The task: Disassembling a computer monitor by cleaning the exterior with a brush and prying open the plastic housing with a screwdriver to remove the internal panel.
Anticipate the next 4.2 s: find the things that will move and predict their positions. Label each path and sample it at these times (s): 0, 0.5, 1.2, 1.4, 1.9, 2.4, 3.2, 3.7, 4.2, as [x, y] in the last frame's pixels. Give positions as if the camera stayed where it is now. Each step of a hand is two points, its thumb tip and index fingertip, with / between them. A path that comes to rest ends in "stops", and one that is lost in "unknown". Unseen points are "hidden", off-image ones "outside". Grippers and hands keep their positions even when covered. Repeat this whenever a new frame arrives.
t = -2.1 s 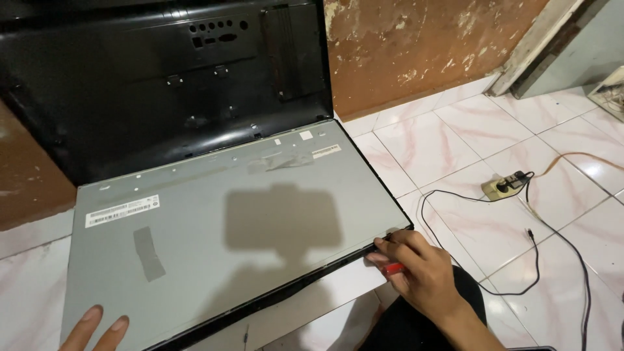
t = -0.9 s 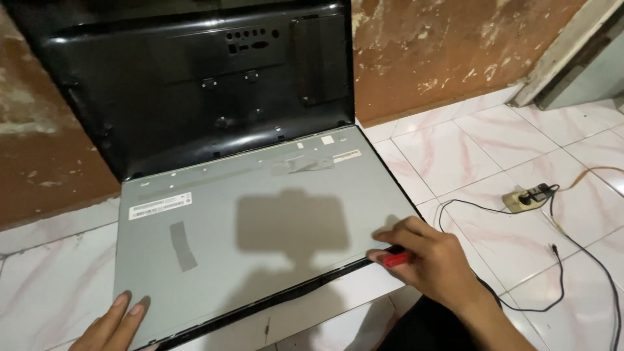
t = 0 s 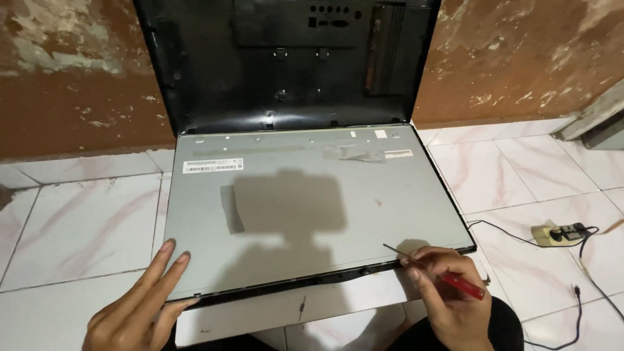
red-handled screwdriver: [444, 276] [449, 281] [451, 285] [450, 296] [421, 310] [412, 308] [423, 313] [425, 305] [414, 303]
grey metal-backed LCD panel: [307, 202] [303, 202] [305, 202] [306, 203] [304, 203] [298, 209] [332, 200] [335, 195] [328, 192]
left hand: [187, 306]/[179, 263] [183, 307]/[175, 266] [181, 310]/[178, 264] [181, 307]/[177, 264] [184, 308]/[178, 264] [169, 272]/[168, 257] [370, 272]/[380, 239] [382, 273]/[386, 249] [382, 268]/[372, 262]
right hand: [414, 278]/[430, 272] [419, 276]/[431, 273] [419, 280]/[432, 278] [419, 292]/[429, 292] [398, 301]/[405, 310] [386, 306]/[397, 307] [395, 306]/[401, 309] [397, 296]/[407, 302] [396, 296]/[398, 304]

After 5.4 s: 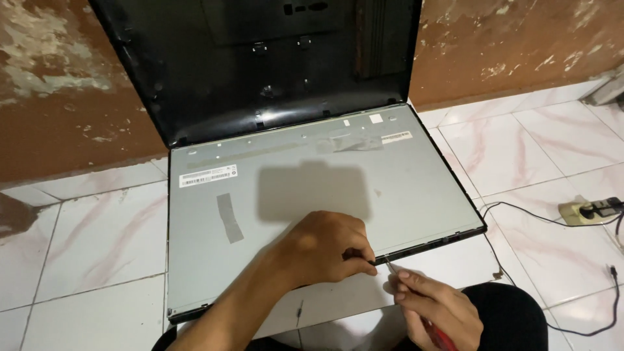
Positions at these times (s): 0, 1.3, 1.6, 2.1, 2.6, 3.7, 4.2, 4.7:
red-handled screwdriver: [421, 312] [439, 273] [444, 266] [423, 239] [488, 239] [525, 232] [577, 168] [542, 193]
grey metal-backed LCD panel: [312, 197] [303, 195] [301, 194] [301, 195] [301, 197] [304, 191] [292, 194] [306, 190]
left hand: [370, 271]/[363, 266] [357, 260]/[375, 242] [350, 262]/[376, 240] [341, 266]/[369, 240] [365, 257]/[365, 211] [366, 134]/[363, 133] [360, 141]/[358, 142] [363, 144]/[363, 143]
right hand: [397, 294]/[401, 302] [407, 283]/[403, 275] [411, 271]/[409, 265] [392, 257]/[396, 255] [456, 242]/[454, 233] [515, 223]/[499, 223] [557, 161]/[543, 174] [527, 183]/[509, 196]

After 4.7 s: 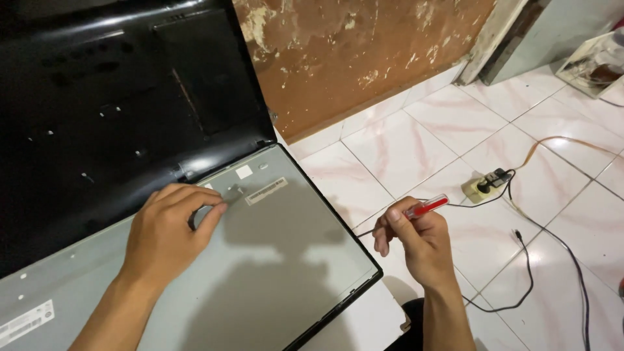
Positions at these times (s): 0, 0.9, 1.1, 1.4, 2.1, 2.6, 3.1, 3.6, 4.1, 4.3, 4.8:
red-handled screwdriver: [409, 214] [398, 201] [399, 209] [404, 217] [397, 212] [404, 213] [389, 198] [380, 212] [390, 214] [395, 222] [424, 311]
grey metal-backed LCD panel: [151, 292] [154, 291] [152, 292] [154, 287] [152, 293] [155, 287] [151, 293] [144, 305] [154, 295] [151, 298] [143, 302]
left hand: [220, 207]/[219, 206] [225, 218]/[223, 209] [228, 219]/[223, 206] [229, 219]/[222, 206] [229, 220]/[227, 208] [233, 216]/[228, 204] [232, 218]/[226, 205] [293, 258]/[290, 228] [348, 297]/[350, 253] [348, 293]/[350, 259] [332, 274]/[347, 258]
right hand: [392, 207]/[383, 222] [380, 199]/[377, 214] [383, 202]/[376, 219] [387, 216]/[381, 237] [386, 207]/[381, 223] [385, 209]/[376, 225] [369, 206]/[369, 225] [369, 215]/[365, 229] [373, 222]/[370, 236] [375, 230]/[371, 237] [382, 313]/[394, 301]

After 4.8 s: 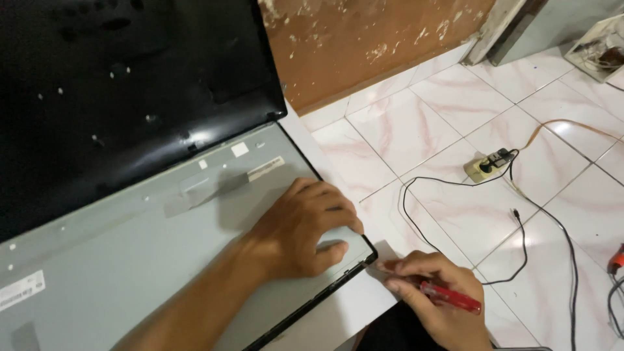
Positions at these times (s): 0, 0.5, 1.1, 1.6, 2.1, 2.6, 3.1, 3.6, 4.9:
red-handled screwdriver: [429, 289] [418, 288] [356, 260] [377, 323] [408, 317] [369, 244] [385, 316] [429, 276] [390, 304]
grey metal-backed LCD panel: [148, 265] [151, 270] [146, 269] [146, 270] [149, 273] [146, 273] [146, 271] [141, 273] [135, 282]
left hand: [340, 248]/[356, 234] [341, 248]/[351, 234] [336, 242]/[348, 231] [330, 235]/[344, 232] [333, 236]/[346, 234] [328, 231]/[342, 231] [324, 228]/[341, 233] [331, 234]/[344, 233] outside/[271, 336]
right hand: [387, 289]/[400, 277] [377, 290]/[393, 290] [345, 285]/[349, 285] [347, 306]/[359, 316] [367, 293]/[374, 309] [348, 269]/[355, 272] [347, 282]/[357, 293] [396, 271]/[391, 263] [382, 320]/[372, 294]

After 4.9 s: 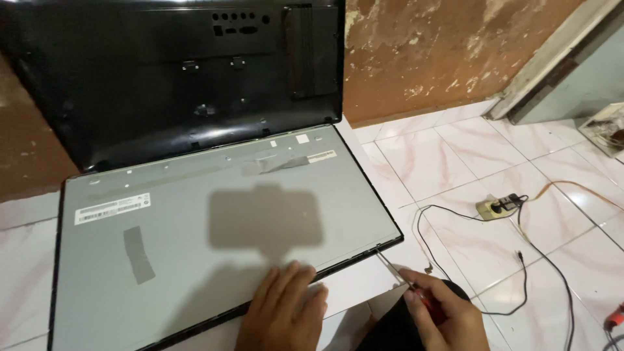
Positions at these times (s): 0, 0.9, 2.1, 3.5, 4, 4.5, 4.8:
red-handled screwdriver: [417, 291] [348, 320] [345, 314] [295, 325] [270, 305] [264, 340] [282, 328]
left hand: [323, 307]/[321, 291] [298, 288]/[290, 282] [194, 330]/[190, 316] [167, 328]/[108, 286] [163, 331]/[103, 288] [164, 333]/[98, 287] [157, 329]/[135, 298]
right hand: [409, 302]/[401, 281] [349, 326]/[342, 305] [349, 327]/[351, 316] [290, 338]/[285, 321] [269, 329]/[259, 306] outside/[250, 332] [288, 343]/[277, 320]

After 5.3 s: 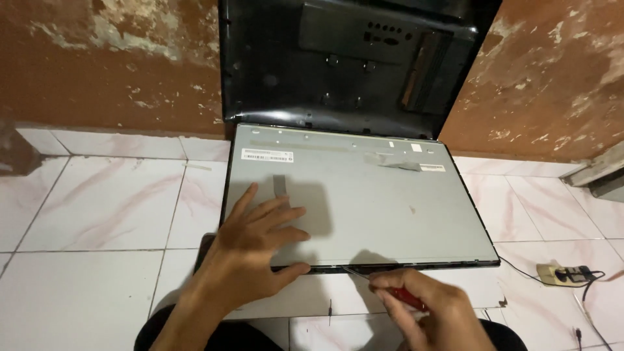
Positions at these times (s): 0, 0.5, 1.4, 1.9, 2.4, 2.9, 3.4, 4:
red-handled screwdriver: [394, 291] [374, 254] [352, 298] [346, 287] [340, 288] [360, 295] [387, 305] [386, 300]
grey metal-backed LCD panel: [349, 192] [349, 192] [349, 192] [361, 192] [359, 192] [359, 188] [356, 186] [378, 171]
left hand: [302, 268]/[304, 242] [308, 263]/[306, 247] [320, 242]/[316, 247] [329, 261]/[347, 235] [336, 246]/[357, 244] [337, 251]/[339, 259] [340, 259]/[326, 265] [367, 213]/[349, 228]
right hand: [383, 304]/[375, 289] [370, 273]/[358, 272] [355, 316]/[351, 307] [340, 304]/[343, 292] [333, 299]/[335, 290] [366, 311]/[352, 282] [385, 283]/[385, 277] [384, 280]/[386, 271]

